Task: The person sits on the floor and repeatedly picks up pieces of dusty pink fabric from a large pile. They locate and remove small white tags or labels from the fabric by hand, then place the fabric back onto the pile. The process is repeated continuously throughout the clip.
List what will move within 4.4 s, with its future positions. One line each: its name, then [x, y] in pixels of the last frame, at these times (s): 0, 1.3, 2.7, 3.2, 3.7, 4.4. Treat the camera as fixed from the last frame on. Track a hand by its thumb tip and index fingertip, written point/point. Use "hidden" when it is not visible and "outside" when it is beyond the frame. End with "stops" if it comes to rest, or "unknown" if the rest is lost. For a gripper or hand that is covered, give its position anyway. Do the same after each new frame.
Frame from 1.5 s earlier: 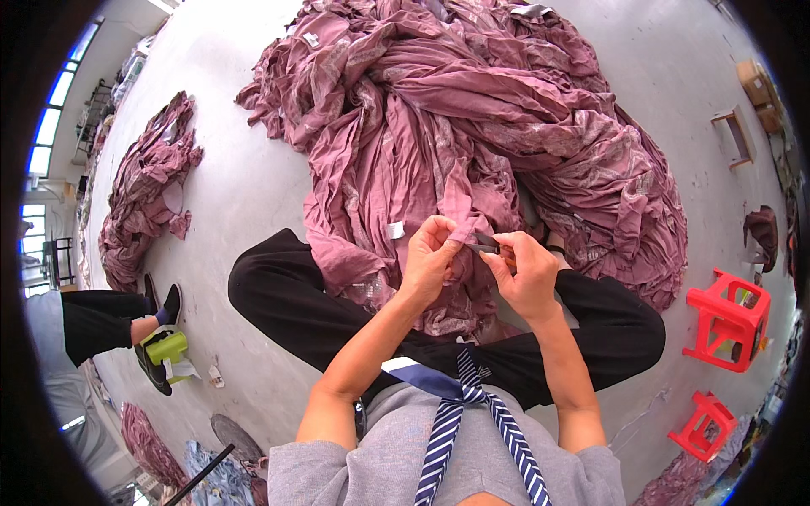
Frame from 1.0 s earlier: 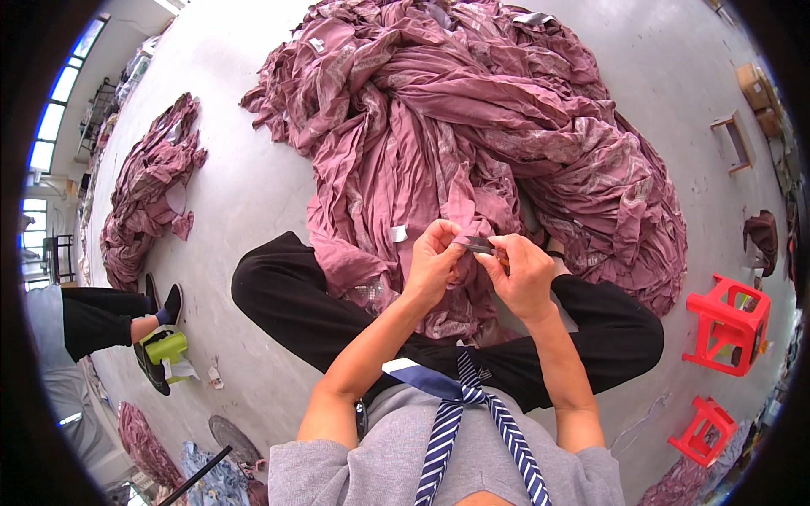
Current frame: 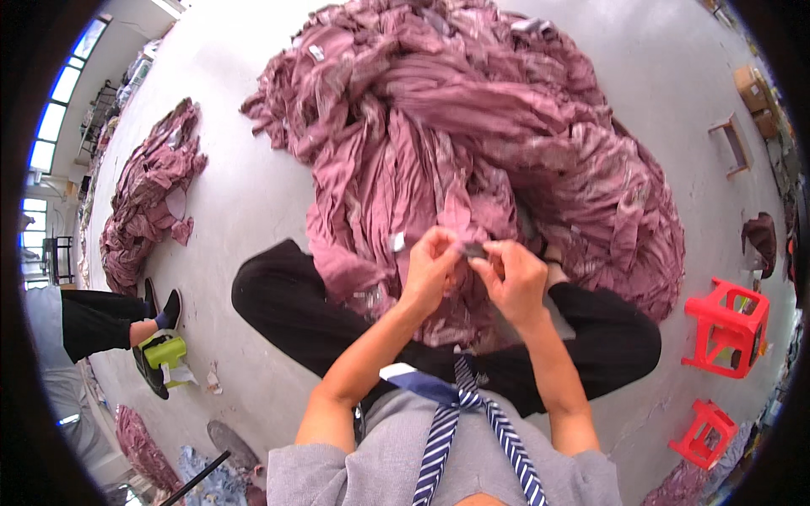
small dark thread snips: [476, 250] hidden hidden [453, 263] [447, 247] hidden
dusty pink patterned fabric piece: [461, 228] [574, 174] [574, 174] [574, 174] [574, 174] hidden
dusty pink patterned fabric piece: [410, 185] [410, 185] [402, 219] [396, 237] [394, 240] [381, 146]
left hand: [459, 245]/[454, 240] [382, 253]/[378, 248] [365, 241]/[375, 235] [363, 240]/[368, 241] [361, 245]/[365, 242] [331, 82]/[327, 68]
right hand: [475, 262]/[492, 251] [574, 197]/[566, 205] [435, 251]/[432, 252] [446, 259]/[433, 267] [425, 259]/[419, 255] [402, 205]/[404, 207]

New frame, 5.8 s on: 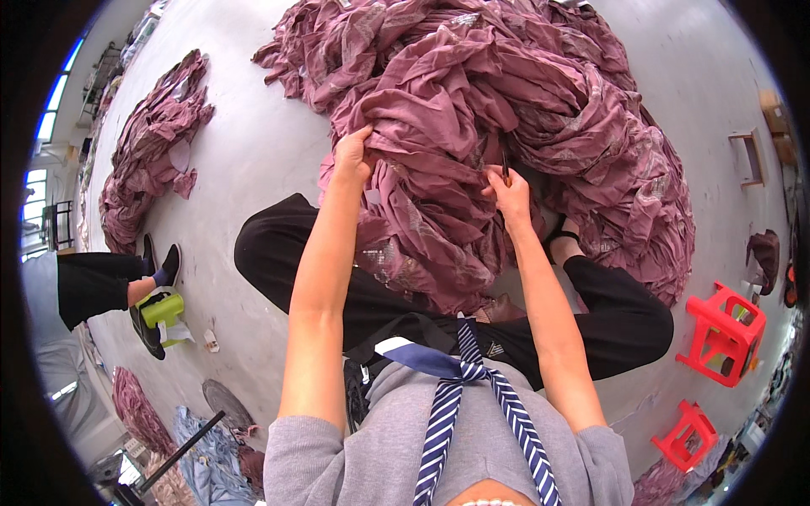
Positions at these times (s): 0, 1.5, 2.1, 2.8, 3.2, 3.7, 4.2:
small dark thread snips: [505, 170] [550, 233] [516, 221] [494, 222] [498, 215] [485, 220] [482, 219]
dusty pink patterned fabric piece: [424, 139] [461, 203] [438, 187] [434, 184] stops
left hand: [370, 122]/[374, 121] [453, 225]/[434, 236] [446, 212]/[425, 223] [446, 213]/[429, 216] [444, 212]/[428, 217] [451, 213]/[429, 221] [452, 218]/[430, 222]
right hand: [490, 171]/[488, 167] [525, 225]/[524, 231] [497, 225]/[509, 196] [461, 220]/[467, 221] [497, 226]/[510, 210] [484, 228]/[495, 219] [485, 221]/[493, 215]

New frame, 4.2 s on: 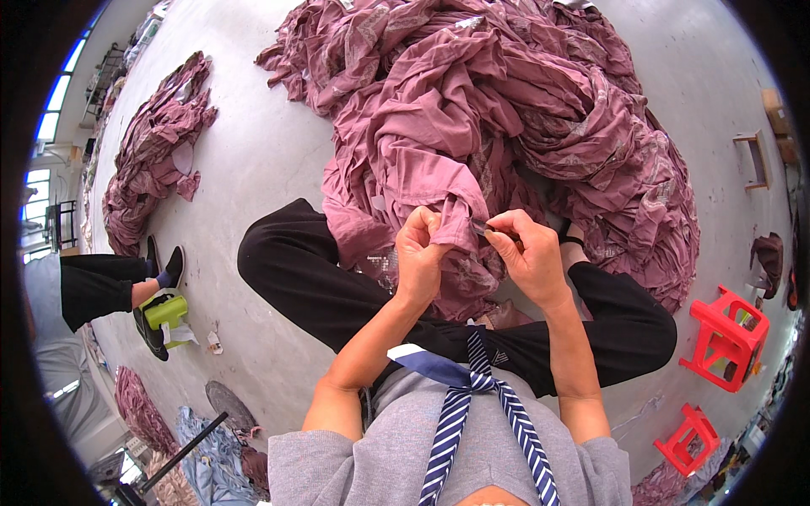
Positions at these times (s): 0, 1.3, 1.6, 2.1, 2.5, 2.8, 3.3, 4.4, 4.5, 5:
small dark thread snips: [486, 229] [486, 238] [479, 239] [499, 228] [493, 231] [545, 189] [537, 174] [761, 147] [766, 153] [539, 202]
dusty pink patterned fabric piece: [440, 190] [441, 192] [440, 193] [441, 192] [440, 193] [454, 197] [457, 188] [651, 151] [667, 134] [601, 113]
left hand: [455, 228]/[433, 233] [460, 233]/[437, 239] [461, 235]/[438, 241] [462, 236]/[439, 242] [448, 228]/[440, 226] [441, 230]/[451, 214] [444, 215]/[449, 204] [471, 275]/[481, 267] [459, 260]/[468, 252] [457, 268]/[465, 262]
right hand: [488, 231]/[497, 225] [484, 251]/[502, 237] [478, 250]/[496, 236] [475, 232]/[483, 221] [494, 254]/[495, 238] [521, 184]/[520, 203] [516, 170]/[517, 189] [738, 154]/[744, 157] [748, 144]/[756, 151] [524, 203]/[540, 198]

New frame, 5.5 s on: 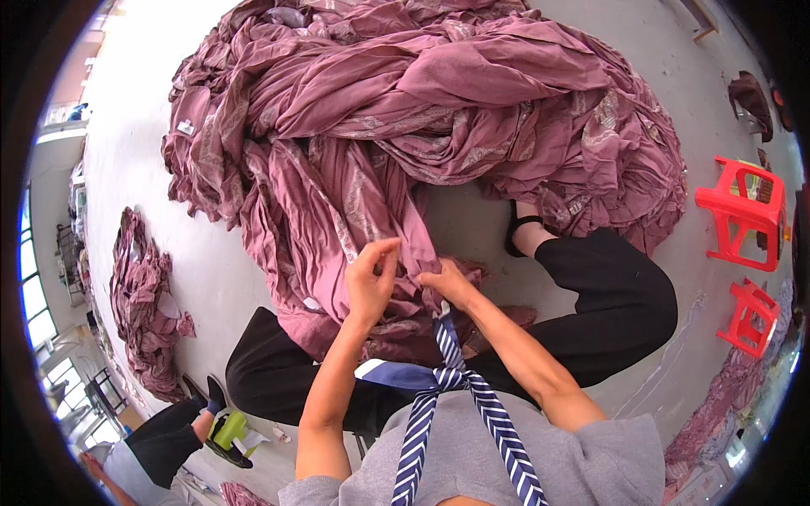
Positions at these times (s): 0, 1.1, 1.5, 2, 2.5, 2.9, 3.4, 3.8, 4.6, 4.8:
small dark thread snips: hidden hidden hidden hidden hidden [513, 281] [500, 299] [496, 318] [486, 358] [502, 378]
dusty pink patterned fabric piece: [418, 247] [475, 226] [471, 234] [434, 237] [412, 252] [386, 286] [438, 272] [400, 234] [394, 320] [394, 339]
left hand: [395, 252]/[397, 241] [401, 156]/[410, 150] [429, 201]/[435, 195] [418, 204]/[425, 199] [391, 261]/[399, 255] [299, 303]/[301, 295] [410, 301]/[398, 275] [358, 266]/[357, 251] [328, 342]/[330, 322] [304, 349]/[307, 335]
right hand: [420, 279]/[415, 266] [510, 276]/[509, 267] [498, 268]/[500, 265] [455, 305]/[472, 291] [452, 328]/[455, 308] [491, 297]/[487, 294] [478, 314]/[470, 311] [461, 302]/[473, 281] [476, 373]/[482, 373] [483, 391]/[496, 391]

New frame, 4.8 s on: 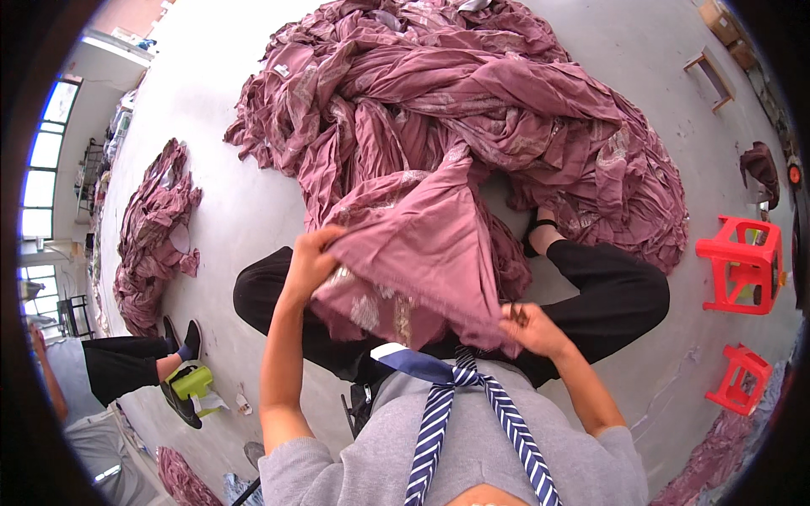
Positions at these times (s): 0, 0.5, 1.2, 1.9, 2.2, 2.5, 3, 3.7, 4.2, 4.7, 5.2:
small dark thread snips: [515, 314] [515, 239] [490, 226] [448, 206] [446, 203] [475, 200] [461, 219] [500, 197] [467, 237] [515, 204] [520, 196]
dusty pink patterned fabric piece: [430, 247] [430, 201] [392, 185] [392, 176] [393, 188] [408, 197] [415, 201] [425, 211] [421, 215] [459, 233] [460, 233]
left hand: [341, 246]/[349, 235] [325, 182]/[314, 167] [326, 180]/[320, 179] [350, 166]/[361, 164] [386, 191]/[398, 192] [399, 203]/[412, 208] [387, 209]/[397, 214] [390, 216]/[397, 221] [393, 210]/[402, 212] [431, 249]/[445, 228] [430, 224]/[444, 232]
right hand: [496, 325]/[507, 330] [502, 245]/[497, 245] [450, 227]/[450, 229] [419, 212]/[419, 180] [416, 205]/[416, 189] [437, 202]/[441, 205] [463, 225]/[475, 214] [499, 206]/[500, 194] [451, 234]/[454, 214] [482, 206]/[481, 217] [492, 199]/[488, 205]

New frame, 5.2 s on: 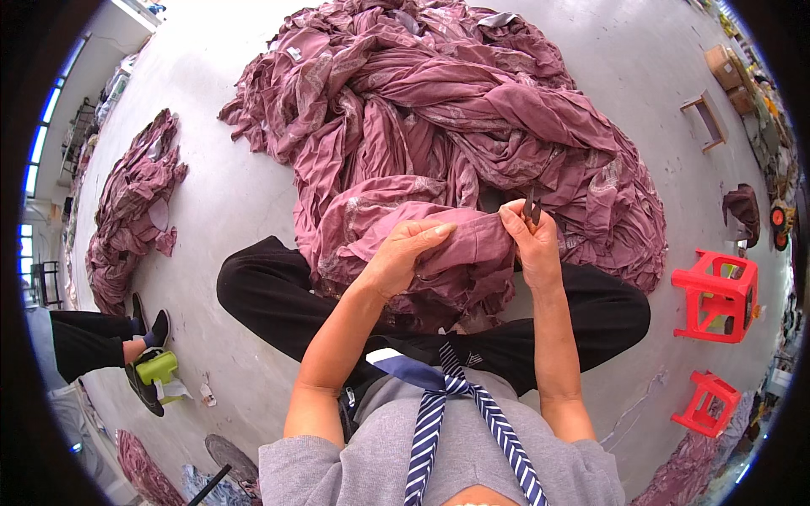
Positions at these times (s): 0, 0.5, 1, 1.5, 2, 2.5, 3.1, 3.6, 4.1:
small dark thread snips: [532, 211] [637, 214] [667, 196] [679, 189] [612, 233] [515, 286] [509, 264] [507, 254] hidden
dusty pink patterned fabric piece: [466, 240] [505, 235] [475, 240] [586, 169] [564, 176] stops
dusty pink patterned fabric piece: hidden hidden [370, 232] [370, 232] [433, 237] [458, 231] [428, 220] [396, 230] [406, 230]
left hand: [443, 228]/[454, 237] [426, 251]/[425, 211] [498, 324]/[481, 298] [372, 239]/[364, 228] [390, 271]/[392, 244] [395, 274]/[409, 234] [356, 171]/[368, 175] [347, 205]/[339, 199] [329, 216]/[331, 213]
right hand: [505, 211]/[500, 217] [606, 208]/[601, 215] [477, 319]/[481, 270] [670, 193]/[683, 188] [468, 273]/[490, 260] [499, 290]/[503, 299] [498, 270]/[496, 280] [493, 259]/[499, 255] [459, 275]/[477, 259]

